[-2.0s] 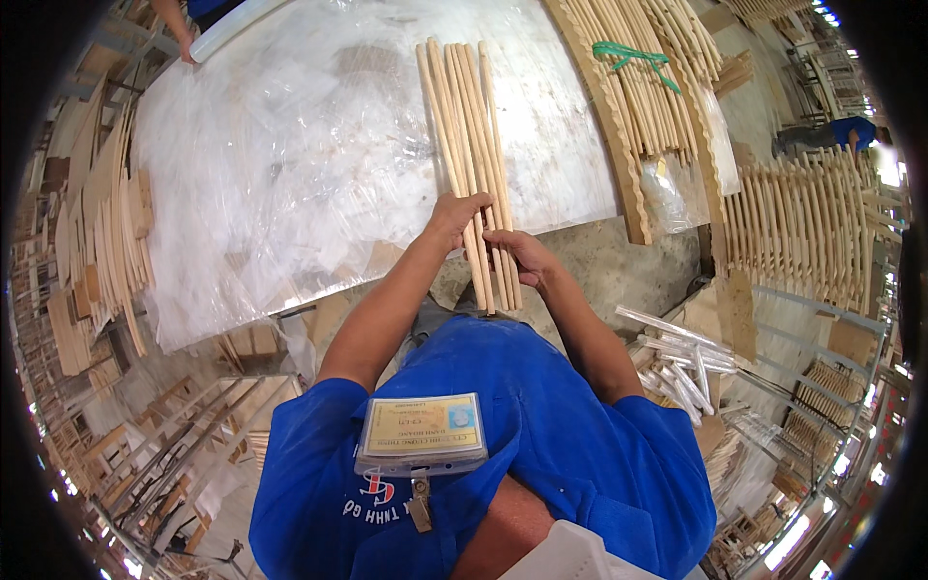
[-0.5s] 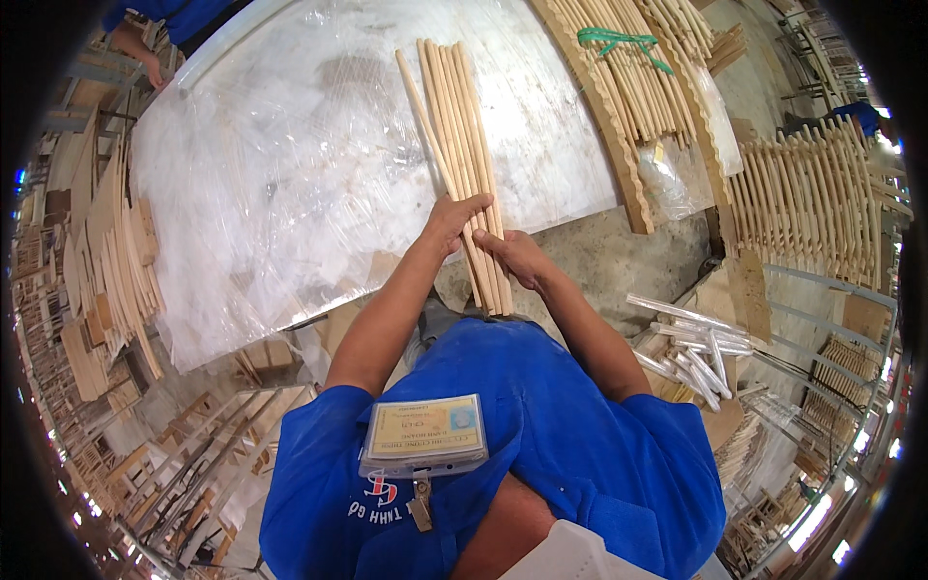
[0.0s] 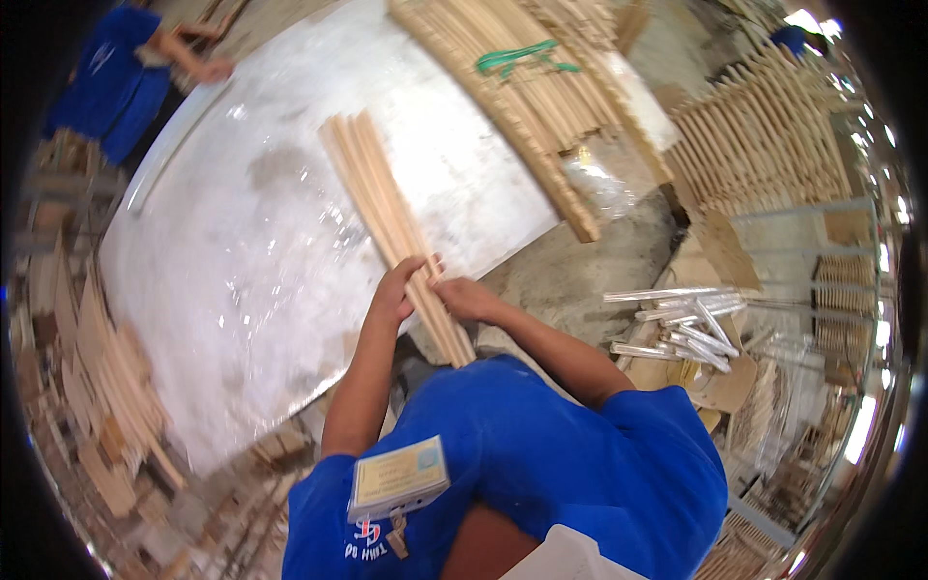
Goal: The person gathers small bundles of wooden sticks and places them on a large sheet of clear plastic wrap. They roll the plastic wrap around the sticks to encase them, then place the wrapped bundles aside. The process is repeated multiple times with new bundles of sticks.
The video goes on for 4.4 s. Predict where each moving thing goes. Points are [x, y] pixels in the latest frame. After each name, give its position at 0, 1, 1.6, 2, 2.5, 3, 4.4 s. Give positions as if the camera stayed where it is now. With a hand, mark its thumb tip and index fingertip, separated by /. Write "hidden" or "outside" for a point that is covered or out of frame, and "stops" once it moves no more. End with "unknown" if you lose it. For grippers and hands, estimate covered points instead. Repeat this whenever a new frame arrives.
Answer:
bundle of wooden sticks: [393, 232] [414, 228] [413, 118] [319, 114] [250, 153] [310, 137] [252, 318]
sheet of clear plastic wrap: [290, 239] [290, 239] [290, 239] [290, 239] [290, 239] [290, 239] [242, 263]
left hand: [414, 253]/[424, 252] [433, 242]/[451, 241] [463, 217]/[463, 190] [406, 184]/[392, 155] [419, 192]/[410, 167] [405, 173]/[389, 158] [256, 337]/[245, 320]
right hand: [420, 282]/[432, 298] [515, 356]/[503, 334] [457, 214]/[477, 135] [348, 172]/[380, 113] [331, 167]/[365, 102] [386, 187]/[411, 81] [339, 232]/[369, 219]

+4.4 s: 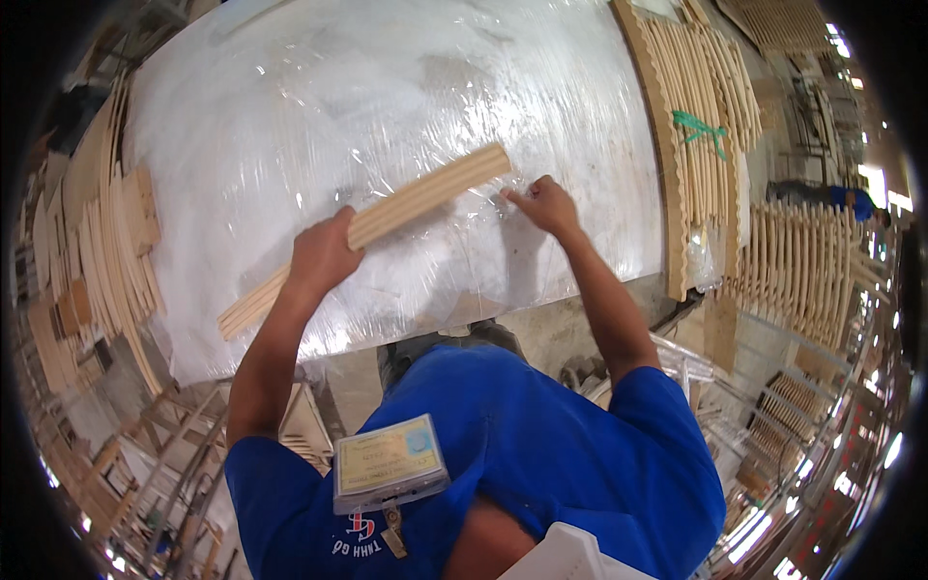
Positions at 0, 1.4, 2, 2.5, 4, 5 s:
bundle of wooden sticks: [368, 226] [394, 195] [353, 203] [349, 192] [356, 180] [376, 186]
sheet of clear plastic wrap: [384, 159] [423, 82] [361, 152] [336, 162] [362, 86] [371, 116]
left hand: [364, 249]/[356, 224] [372, 229]/[364, 226] [317, 212]/[297, 206] [316, 255]/[319, 253] [383, 187]/[357, 162] [411, 186]/[380, 161]
right hand: [508, 186]/[533, 188] [444, 197]/[460, 161] [442, 194]/[455, 166] [455, 174]/[475, 148] [421, 167]/[449, 149] [414, 152]/[435, 109]

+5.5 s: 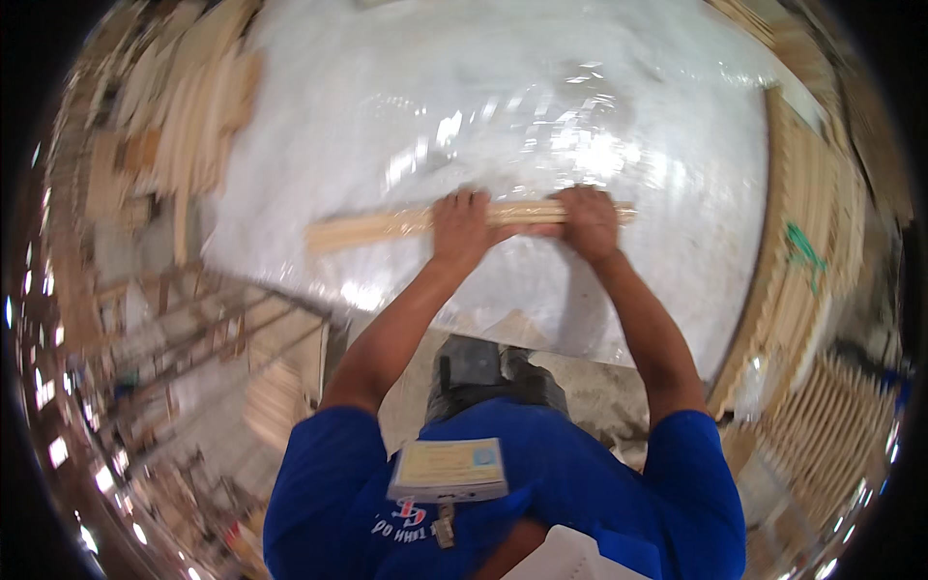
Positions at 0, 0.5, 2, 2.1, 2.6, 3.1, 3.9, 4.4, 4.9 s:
bundle of wooden sticks: [471, 217] [461, 144] [464, 160] [464, 135] [469, 170] [466, 97] [487, 123] [454, 192] [449, 109]
sheet of clear plastic wrap: [471, 138] [468, 90] [462, 86] [462, 74] [466, 99] [462, 41] [491, 44] [459, 102] [459, 38]
left hand: [517, 223]/[484, 191] [537, 157]/[502, 119] [488, 153]/[459, 121] [495, 146]/[470, 116] [511, 187]/[470, 164] [516, 115]/[481, 83] [513, 139]/[490, 110] [507, 201]/[472, 169] [530, 124]/[496, 93]
right hand: [531, 225]/[553, 198] [536, 122]/[557, 89] [513, 166]/[552, 121] [524, 120]/[562, 83] [535, 176]/[567, 153] [531, 54]/[561, 31] [529, 72]/[564, 43] [528, 182]/[549, 169] [552, 66]/[568, 55]

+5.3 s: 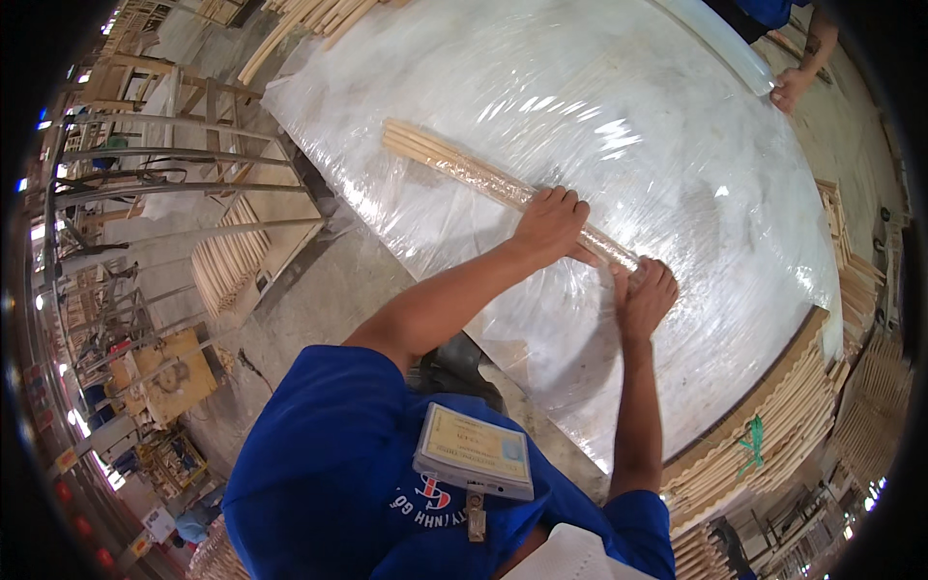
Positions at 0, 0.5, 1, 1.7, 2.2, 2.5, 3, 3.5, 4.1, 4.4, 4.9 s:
bundle of wooden sticks: [529, 202] [569, 142] [536, 214] [579, 169] [541, 227] [570, 181] [573, 158] [546, 203] [588, 150] [562, 200] [613, 134]
sheet of clear plastic wrap: [587, 130] [615, 93] [606, 145] [632, 123] [607, 169] [627, 124] [623, 100] [605, 140] [633, 105] [621, 139] [647, 89]
left hand: [598, 261]/[580, 212] [638, 218]/[632, 167] [580, 267]/[575, 222] [619, 224]/[616, 179] [591, 271]/[580, 229] [616, 177]/[601, 149] [601, 194]/[593, 158] [564, 235]/[556, 195] [616, 193]/[605, 146] [584, 229]/[576, 184] [630, 169]/[628, 130]
right hand: [619, 261]/[650, 254] [692, 161]/[721, 155] [605, 268]/[632, 272] [662, 206]/[685, 205] [605, 287]/[641, 277] [597, 212]/[658, 196] [667, 181]/[676, 167] [624, 245]/[644, 229] [637, 210]/[665, 199] [586, 260]/[633, 241] [667, 143]/[698, 146]

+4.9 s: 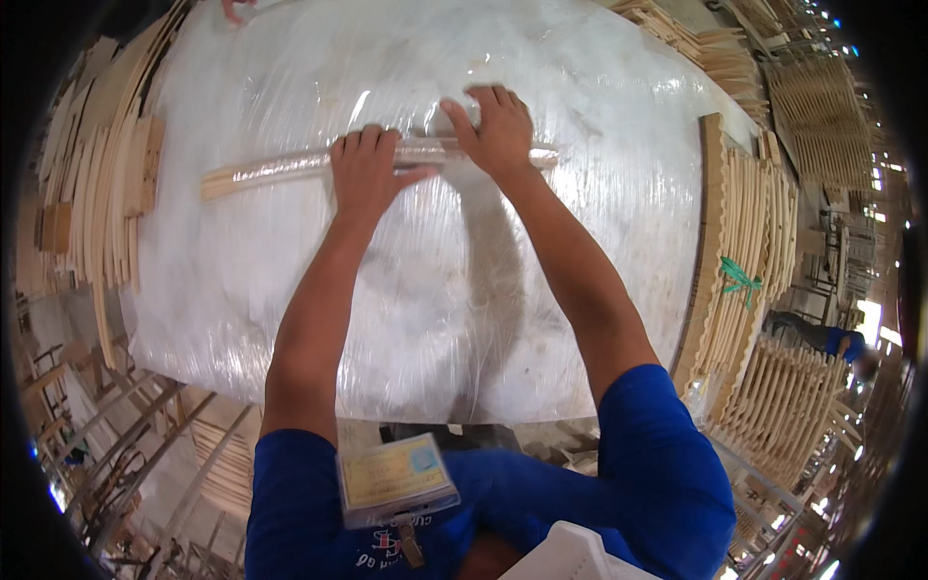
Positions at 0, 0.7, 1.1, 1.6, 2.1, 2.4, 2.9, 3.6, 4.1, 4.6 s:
bundle of wooden sticks: [380, 157] [406, 229] [403, 187] [417, 232] [430, 208] [432, 245] [437, 165] [457, 196] [460, 246] [442, 184]
sheet of clear plastic wrap: [377, 87] [414, 131] [412, 117] [413, 135] [434, 129] [425, 159] [417, 92] [421, 106] [427, 142] [394, 101]
left hand: [422, 169]/[391, 138] [479, 194]/[434, 159] [421, 201]/[369, 162] [446, 197]/[398, 174] [430, 229]/[389, 187] [419, 229]/[378, 201] [422, 186]/[378, 143] [435, 202]/[394, 171] [443, 267]/[391, 243] [428, 210]/[386, 176]
right hand: [432, 120]/[465, 91] [483, 228]/[520, 182] [494, 196]/[522, 175] [500, 220]/[533, 179] [520, 205]/[547, 198] [439, 281]/[476, 228] [454, 176]/[488, 144] [488, 151]/[532, 115] [494, 246]/[520, 214] [454, 126]/[476, 96]

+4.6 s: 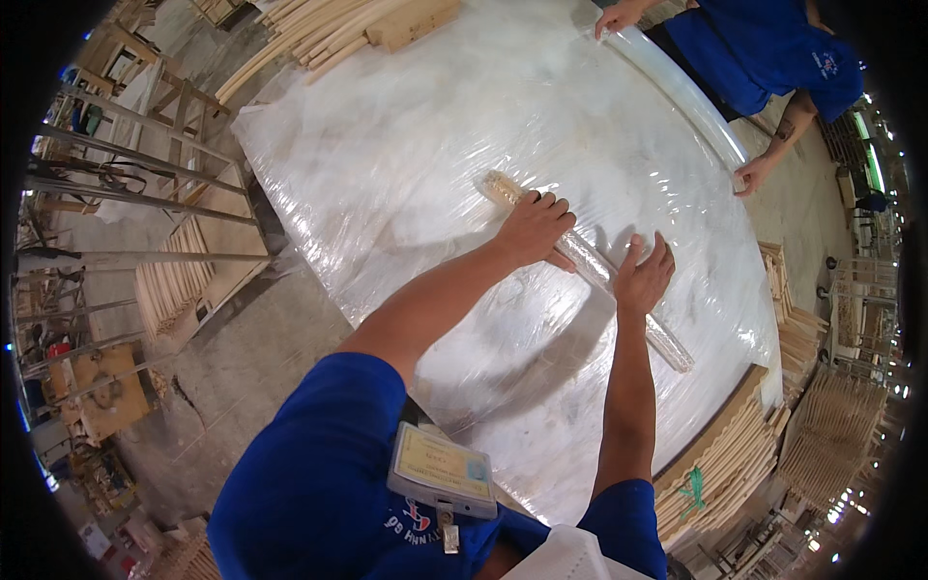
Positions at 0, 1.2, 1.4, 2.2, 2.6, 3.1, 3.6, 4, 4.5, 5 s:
bundle of wooden sticks: [592, 265] [573, 275] [562, 303] [558, 280] [553, 272] [577, 267] [563, 289] [595, 256] [551, 316] [608, 239]
sheet of clear plastic wrap: [616, 188] [610, 185] [619, 206] [596, 199] [592, 187] [606, 194] [606, 197] [632, 187] [605, 235] [636, 186]
left hand: [570, 272]/[566, 225] [557, 281]/[546, 233] [552, 305]/[541, 254] [548, 299]/[548, 243] [566, 233]/[549, 206] [566, 279]/[564, 229] [586, 264]/[572, 228] [581, 274]/[579, 220] [539, 299]/[532, 257] [616, 228]/[601, 191]
right hand: [633, 239]/[657, 234] [578, 277]/[597, 284] [561, 318]/[594, 308] [572, 293]/[598, 297] [569, 279]/[615, 261] [588, 285]/[612, 287] [602, 293]/[637, 282] [624, 287]/[647, 293] [530, 350]/[588, 338] [641, 249]/[664, 247]

